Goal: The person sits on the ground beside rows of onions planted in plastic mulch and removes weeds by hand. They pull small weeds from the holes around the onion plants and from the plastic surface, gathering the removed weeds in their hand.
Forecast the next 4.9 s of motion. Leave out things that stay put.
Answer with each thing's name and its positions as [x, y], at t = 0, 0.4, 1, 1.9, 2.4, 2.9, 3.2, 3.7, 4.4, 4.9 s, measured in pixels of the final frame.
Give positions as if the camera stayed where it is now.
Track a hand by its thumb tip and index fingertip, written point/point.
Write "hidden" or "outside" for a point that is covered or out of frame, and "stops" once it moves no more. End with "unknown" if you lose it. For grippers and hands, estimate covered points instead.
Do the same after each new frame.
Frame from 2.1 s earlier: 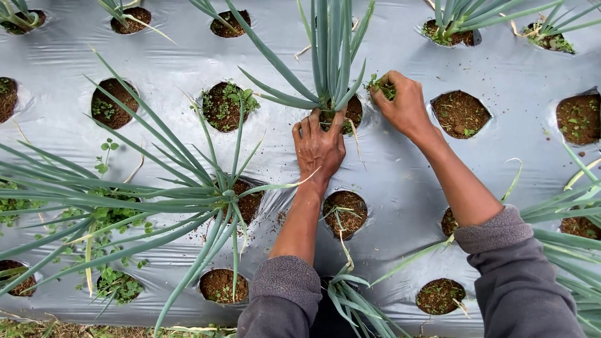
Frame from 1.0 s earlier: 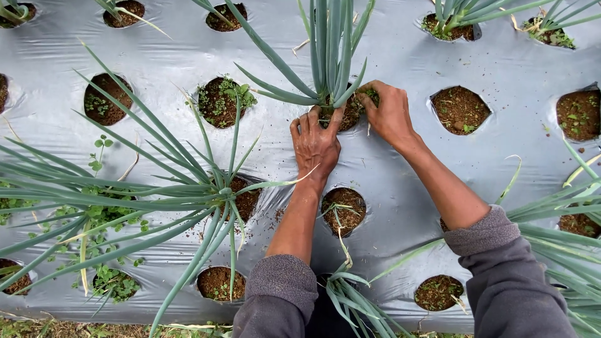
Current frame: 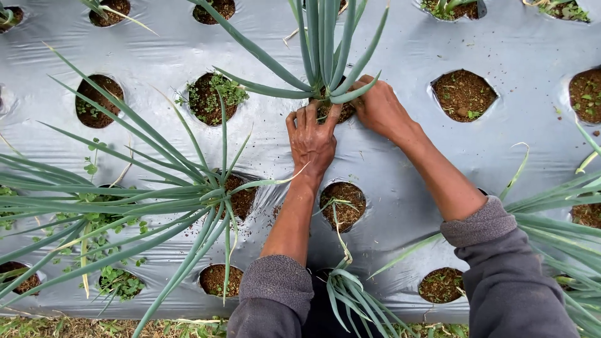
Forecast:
handful of small green weeds: hidden hidden hidden hidden hidden [371, 100] [370, 104] [368, 110] [365, 117] [340, 120]
left hand: [322, 118]/[337, 101] [305, 121]/[306, 113] [300, 106]/[299, 110] [306, 84]/[312, 92] [310, 79]/[313, 88] [295, 111]/[299, 114] [304, 128]/[304, 140] [307, 128]/[306, 137] [307, 127]/[307, 135] [276, 118]/[270, 105]
right hand: [349, 96]/[346, 95] [326, 105]/[340, 97] [324, 109]/[337, 97] [323, 99]/[335, 88] [357, 96]/[347, 95] [391, 92]/[362, 88] [368, 71]/[363, 77] [334, 80]/[336, 75] [367, 93]/[365, 90] [304, 120]/[293, 89]

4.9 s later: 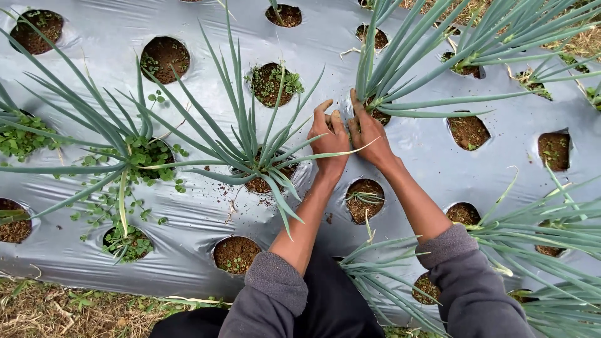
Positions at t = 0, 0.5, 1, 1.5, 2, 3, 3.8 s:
handful of small green weeds: [376, 127] [357, 123] [358, 126] [322, 164] [274, 216] hidden hidden
torn piece of onion leaf: hidden [382, 57] [332, 68] [345, 163] [254, 248] hidden hidden
large green onion plant: [252, 161] [252, 161] [252, 161] [252, 161] [252, 161] [252, 161] [300, 167]
left hand: [332, 111]/[330, 99] [370, 88]/[373, 78] [338, 78]/[335, 82] [337, 157]/[334, 158] [218, 277]/[227, 277] [226, 273]/[218, 249] [298, 161]/[285, 128]
right hand: [352, 118]/[352, 91] [362, 109]/[368, 87] [363, 114]/[369, 89] [352, 116]/[354, 103] [263, 216]/[259, 199] unknown

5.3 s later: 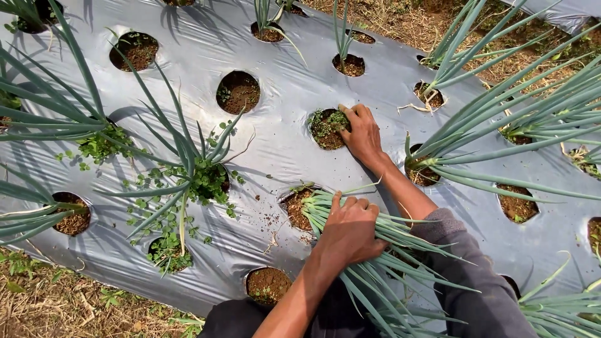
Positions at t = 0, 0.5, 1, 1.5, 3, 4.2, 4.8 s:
clump of small-leaved weeds with soil: [332, 123] [334, 121] [325, 124] [321, 123] [327, 130] [330, 124] [352, 120]
right hand: [347, 127]/[342, 111] [350, 126]/[342, 106] [327, 131]/[332, 124] [317, 128]/[322, 110] [326, 132]/[323, 124] [323, 127]/[321, 117] [353, 124]/[347, 113]

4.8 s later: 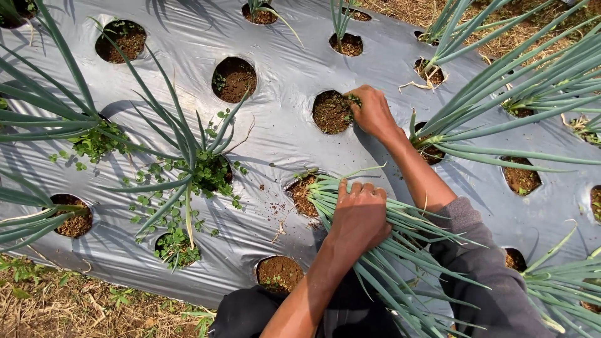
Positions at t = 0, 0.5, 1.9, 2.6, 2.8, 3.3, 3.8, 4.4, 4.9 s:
clump of small-leaved weeds with soil: [351, 101] [338, 101] [340, 117] [332, 100] [328, 99] [328, 99] [339, 93] [340, 113] [327, 113]
right hand: [353, 105]/[346, 95] [341, 111]/[336, 103] [347, 123]/[336, 117] [333, 107]/[329, 96] [332, 98]/[328, 95] [334, 102]/[331, 100] [339, 97]/[335, 93] [352, 120]/[345, 115] [324, 114]/[323, 105]

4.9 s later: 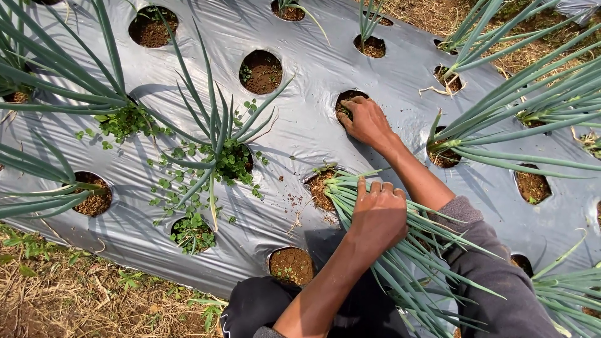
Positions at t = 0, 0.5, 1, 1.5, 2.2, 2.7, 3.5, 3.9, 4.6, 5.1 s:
clump of small-leaved weeds with soil: [346, 111] [377, 95] [316, 213] outside hidden hidden hidden hidden hidden hidden
large green onion plant: [386, 224] [386, 231] [356, 178] [356, 178] hidden hidden hidden hidden hidden hidden
left hand: [395, 217]/[395, 196] [394, 225]/[397, 203] [358, 304]/[338, 260] outside outside outside outside outside outside outside
right hand: [343, 112]/[342, 103] [373, 92]/[377, 85] [309, 228]/[288, 193] outside outside outside outside outside outside outside

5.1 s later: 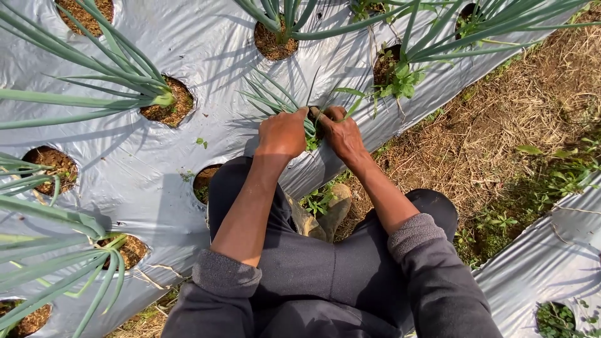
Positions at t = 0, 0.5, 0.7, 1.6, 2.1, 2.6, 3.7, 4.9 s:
tuft of leafy green weeds: [313, 137] [314, 136] [314, 137] [343, 123] [312, 147] [327, 135] [351, 180] hidden
left hand: [298, 131]/[305, 115] [298, 131]/[304, 114] [298, 132]/[304, 115] [298, 135]/[303, 118] [298, 133]/[303, 114] [299, 134]/[305, 114] [337, 182]/[342, 162] [404, 52]/[417, 45]
right hand: [321, 120]/[317, 116] [319, 132]/[317, 131] [324, 123]/[324, 122] [333, 128]/[335, 129] [304, 152]/[306, 150] [325, 139]/[326, 141] [355, 166]/[364, 156] [420, 86]/[417, 82]

